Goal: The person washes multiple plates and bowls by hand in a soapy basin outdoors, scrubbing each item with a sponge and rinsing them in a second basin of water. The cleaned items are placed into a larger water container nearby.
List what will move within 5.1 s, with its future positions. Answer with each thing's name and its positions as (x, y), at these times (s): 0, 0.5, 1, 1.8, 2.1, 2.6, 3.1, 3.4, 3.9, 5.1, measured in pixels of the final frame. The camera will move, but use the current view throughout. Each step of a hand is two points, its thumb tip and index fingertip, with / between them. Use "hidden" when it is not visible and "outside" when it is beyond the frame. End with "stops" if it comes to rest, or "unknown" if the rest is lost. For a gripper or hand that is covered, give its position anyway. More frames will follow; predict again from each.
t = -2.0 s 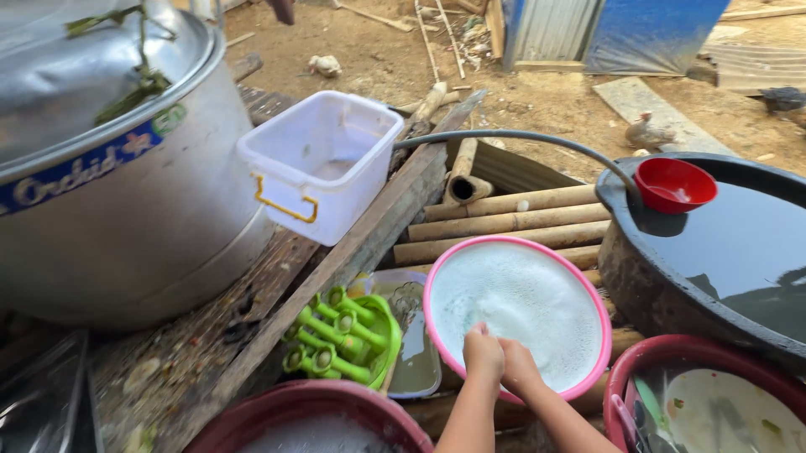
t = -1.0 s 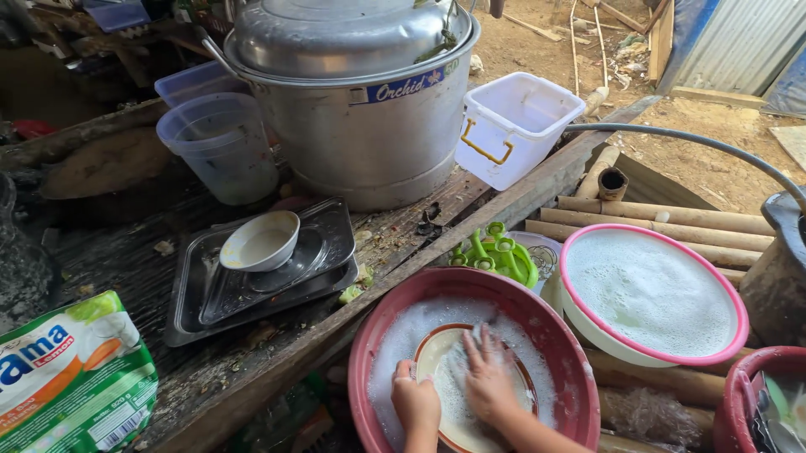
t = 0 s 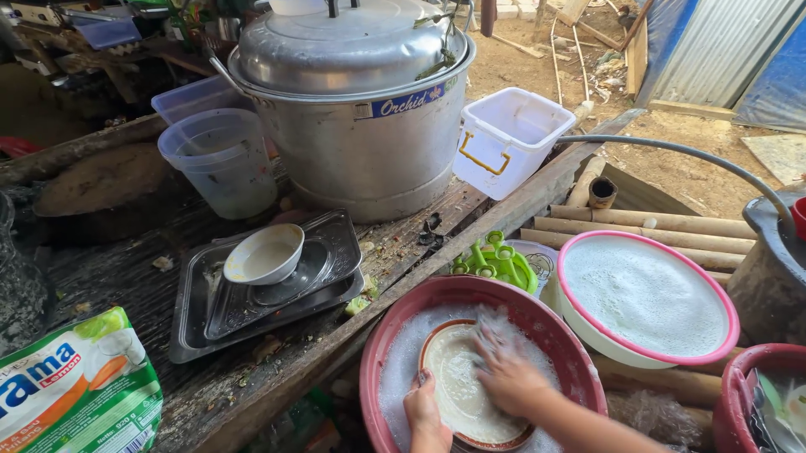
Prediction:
cream plate with brown rim: (472, 385) (480, 389) (467, 359) (479, 351) (482, 357) (484, 365) (497, 370) (490, 371) (472, 370) (465, 388)
soapy gray scrubbing sponge: (492, 342) (508, 341) (463, 339) (456, 327) (445, 313) (461, 296) (480, 300) (489, 302) (499, 353) (454, 353)
left hand: (427, 368)/(432, 363) (429, 376)/(435, 366) (415, 357)/(443, 354) (461, 363)/(467, 340) (459, 367)/(463, 338) (468, 367)/(467, 351) (472, 360)/(478, 352) (434, 350)/(453, 348) (428, 364)/(452, 355) (431, 386)/(437, 378)
right hand: (484, 383)/(483, 373) (485, 373)/(491, 331) (463, 357)/(450, 346) (455, 349)/(446, 324) (442, 331)/(432, 304) (450, 300)/(446, 302) (453, 300)/(466, 289) (486, 296)/(476, 292) (499, 332)/(506, 333) (440, 341)/(451, 345)

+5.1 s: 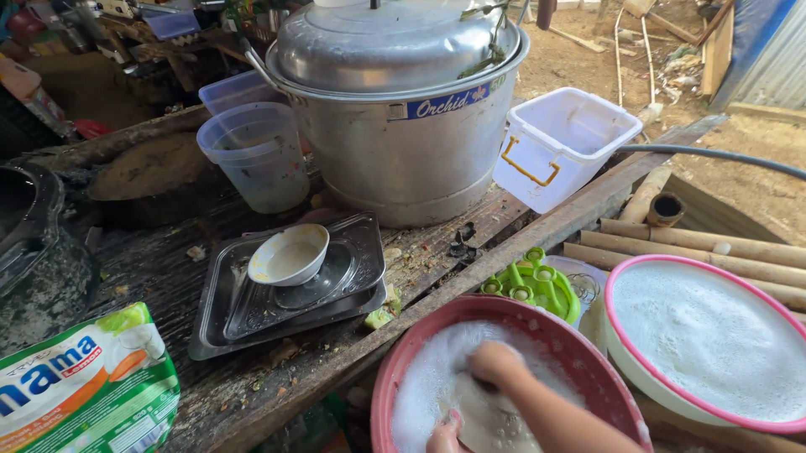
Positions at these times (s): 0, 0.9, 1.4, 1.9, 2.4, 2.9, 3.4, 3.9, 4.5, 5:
cream plate with brown rim: (491, 413) (502, 413) (479, 364) (511, 380) (510, 411) (506, 418) (510, 420) (501, 409) (551, 360) (674, 336)
soapy gray scrubbing sponge: (482, 375) (458, 397) (543, 366) (585, 391) (558, 374) (530, 401) (518, 441) (512, 428) hidden hidden
left hand: (455, 404)/(462, 396) (463, 413)/(467, 405) (461, 408)/(464, 399) (462, 394)/(465, 400) (466, 419)/(477, 401) (441, 395)/(467, 388) (432, 398)/(474, 393) (473, 417)/(479, 395) (528, 326)/(498, 296) (654, 311)/(638, 302)
right hand: (469, 360)/(480, 365) (455, 410)/(459, 401) (543, 328)/(525, 329) (574, 352)/(544, 342) (538, 381)/(555, 359) (524, 445)/(502, 423) outside/(493, 430) (493, 417)/(501, 411) (568, 357)/(550, 358) (672, 375)/(662, 365)

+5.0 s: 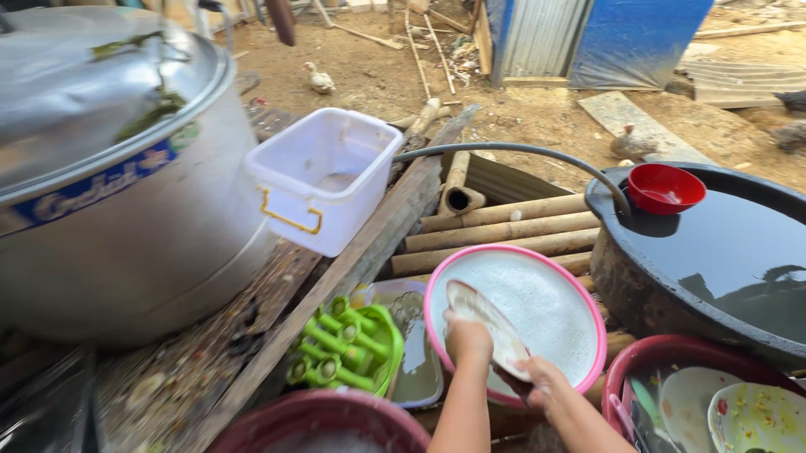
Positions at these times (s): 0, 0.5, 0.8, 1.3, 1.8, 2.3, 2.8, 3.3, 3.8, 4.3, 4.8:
cream plate with brown rim: (494, 333) (504, 307) (491, 322) (491, 322) (491, 322) (491, 322) (491, 322) hidden hidden hidden hidden
soapy gray scrubbing sponge: hidden hidden hidden outside (366, 451) outside outside outside outside (352, 447) outside
left hand: (468, 321)/(456, 312) (491, 348)/(490, 349) (416, 321)/(417, 320) outside outside outside outside outside outside outside outside
right hand: (508, 362)/(501, 352) (520, 358)/(534, 361) (455, 346)/(450, 341) outside (375, 431)/(395, 397) outside outside outside outside outside outside

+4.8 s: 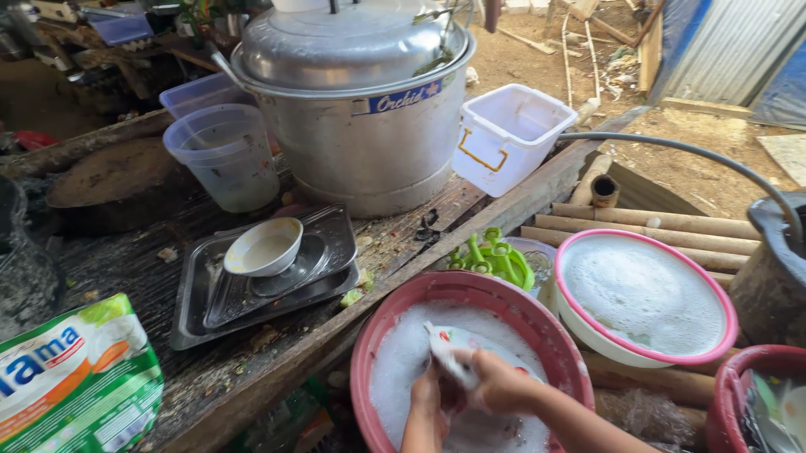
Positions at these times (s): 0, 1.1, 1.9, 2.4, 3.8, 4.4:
white plate with red flowers: (460, 361) (476, 367) (475, 375) (457, 378) (452, 387) (449, 378)
soapy gray scrubbing sponge: (453, 365) (476, 303) (471, 303) (484, 349) (432, 357) (482, 354)
left hand: (434, 355)/(455, 366) (453, 357)/(458, 330) (446, 368)/(446, 354) (412, 371)/(424, 366) (414, 390)/(420, 382) (399, 377)/(425, 359)
right hand: (464, 399)/(435, 362) (471, 304)/(460, 282) (444, 301)/(451, 312) (477, 332)/(479, 327) (430, 365)/(423, 349) (481, 381)/(472, 365)

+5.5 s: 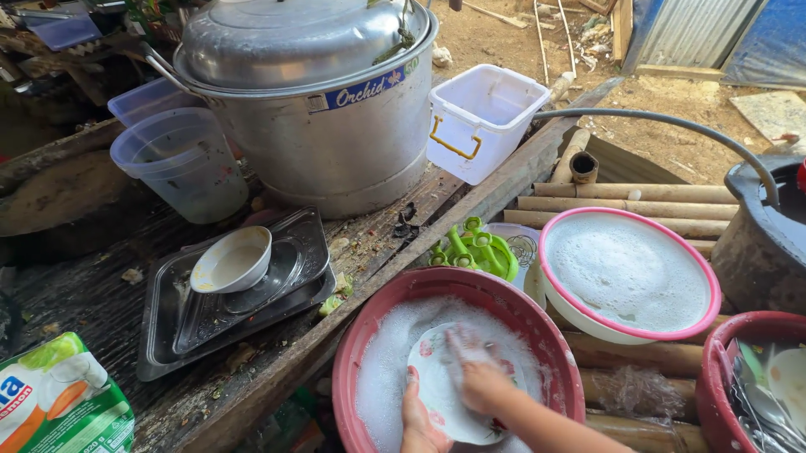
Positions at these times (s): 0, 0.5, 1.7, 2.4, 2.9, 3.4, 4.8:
white plate with red flowers: (466, 381) (438, 373) (615, 292) hidden hidden hidden hidden
soapy gray scrubbing sponge: (466, 352) (482, 387) hidden (497, 383) (491, 370) (483, 347) hidden
left hand: (411, 368)/(445, 361) (407, 347)/(403, 352) (591, 326)/(587, 328) (437, 307)/(431, 301) (416, 391)/(402, 379) (411, 389)/(391, 377) (399, 360)/(428, 357)
right hand: (449, 365)/(450, 328) (464, 391)/(467, 371) (598, 340)/(597, 341) (480, 340)/(471, 321) (500, 380)/(471, 363) (479, 347)/(474, 334) (444, 363)/(444, 332)

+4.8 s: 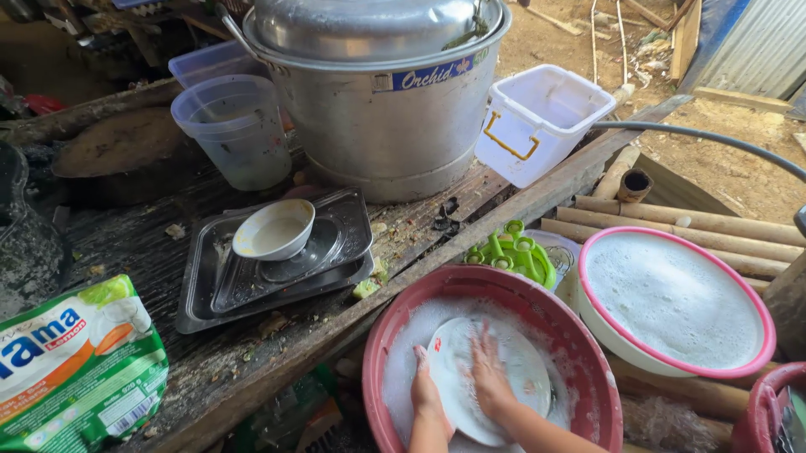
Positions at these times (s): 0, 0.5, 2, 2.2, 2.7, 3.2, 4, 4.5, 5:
soapy gray scrubbing sponge: hidden hidden hidden (505, 368) (526, 356) (552, 341) (523, 320) (489, 339) (504, 308)
left hand: (420, 354)/(448, 356) (427, 358)/(448, 368) (417, 377)/(432, 375) (419, 375)/(438, 380) (420, 368)/(436, 375) (423, 344)/(436, 354) (478, 367)/(485, 345) (474, 370)/(477, 341) (477, 369)/(477, 349)
right hand: (464, 364)/(467, 332) (480, 375)/(472, 333) (478, 439)/(456, 404) (500, 399)/(486, 362) (467, 450)/(452, 385) (535, 337)/(532, 317) (498, 318)/(488, 308) (481, 334)/(473, 317) (484, 310)/(475, 304)

